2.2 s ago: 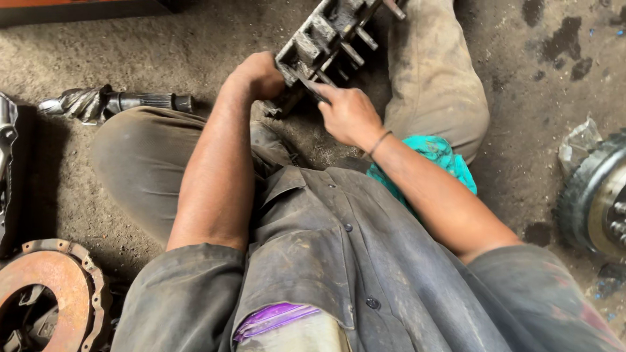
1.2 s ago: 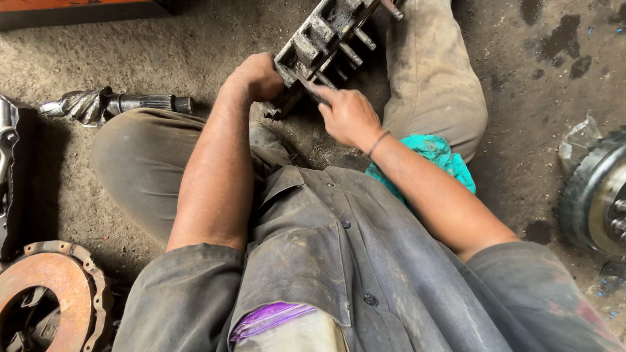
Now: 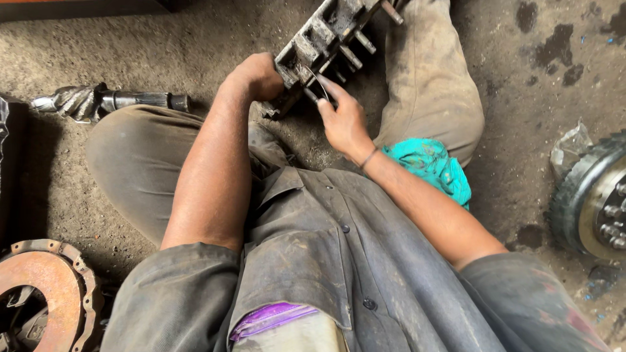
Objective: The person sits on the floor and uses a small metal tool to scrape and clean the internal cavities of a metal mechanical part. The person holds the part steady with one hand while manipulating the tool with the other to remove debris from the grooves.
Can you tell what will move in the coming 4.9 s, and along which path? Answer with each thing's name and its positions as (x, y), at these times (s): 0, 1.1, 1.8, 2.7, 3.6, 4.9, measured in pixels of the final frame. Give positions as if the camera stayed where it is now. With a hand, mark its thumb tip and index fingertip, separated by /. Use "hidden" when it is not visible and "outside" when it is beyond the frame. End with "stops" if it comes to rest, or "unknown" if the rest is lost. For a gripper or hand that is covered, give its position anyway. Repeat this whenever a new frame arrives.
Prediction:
right hand: (322, 103)/(319, 78) (332, 103)/(339, 108) (328, 107)/(334, 114) (323, 106)/(329, 110) (343, 103)/(317, 82) (334, 88)/(311, 80)

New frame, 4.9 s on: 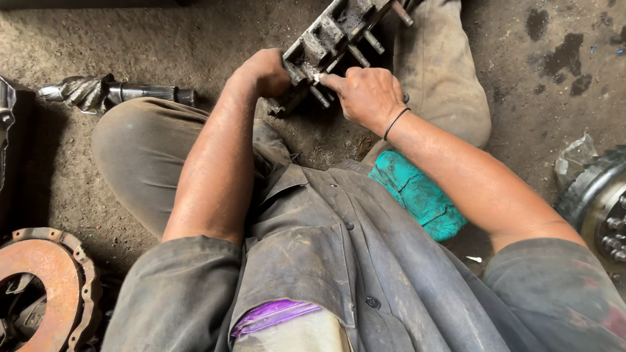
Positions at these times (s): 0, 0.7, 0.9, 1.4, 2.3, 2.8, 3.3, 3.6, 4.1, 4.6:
flat metal scraper: (334, 83) (331, 83) (322, 75) (332, 104) (325, 91) stops
right hand: (340, 87)/(318, 78) (336, 82)/(317, 78) (326, 81)/(310, 72) (332, 97)/(320, 86) (326, 93)/(315, 85) (325, 88)/(315, 82) (320, 84)/(308, 75) (321, 85)/(309, 76) (322, 86)/(311, 79) (328, 89)/(315, 81)

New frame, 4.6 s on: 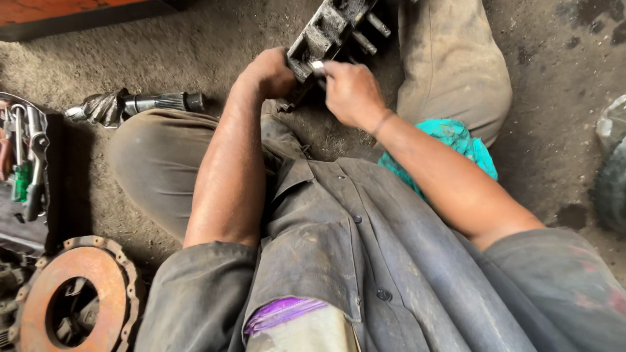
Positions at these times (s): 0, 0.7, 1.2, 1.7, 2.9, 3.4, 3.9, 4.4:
metal cylinder head with studs: (331, 37) (331, 41) (344, 44) (358, 52) (356, 60) stops
flat metal scraper: (327, 79) (328, 83) (333, 94) (345, 119) (343, 121) (356, 125) (347, 120) (351, 122)
left hand: (290, 79)/(294, 67) (293, 78)/(293, 71) (301, 89)/(299, 77) (323, 108)/(316, 90) (333, 111)/(320, 98) stops
right hand: (329, 80)/(316, 73) (329, 81)/(314, 74) (333, 92)/(322, 80) (343, 114)/(338, 99) (343, 118)/(336, 99) (352, 124)/(343, 105) (345, 117)/(338, 99) (347, 118)/(339, 103)

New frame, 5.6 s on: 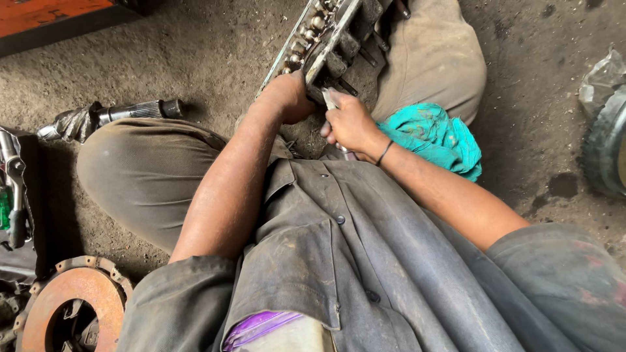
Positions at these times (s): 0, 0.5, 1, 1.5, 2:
metal cylinder head with studs: (328, 44) (327, 47) (330, 46) (320, 36) (287, 18)
flat metal scraper: (335, 114) (328, 111) (333, 114) (397, 84) (404, 114)
teal cloth rag: (429, 138) (429, 138) (429, 138) (429, 138) (405, 147)
left hand: (313, 105)/(301, 90) (314, 104)/(302, 93) (313, 104)/(302, 90) (289, 96)/(286, 79) (244, 66)/(248, 65)
right hand: (333, 115)/(326, 93) (327, 111)/(321, 86) (327, 113)/(320, 88) (384, 77)/(384, 46) (384, 132)/(393, 116)

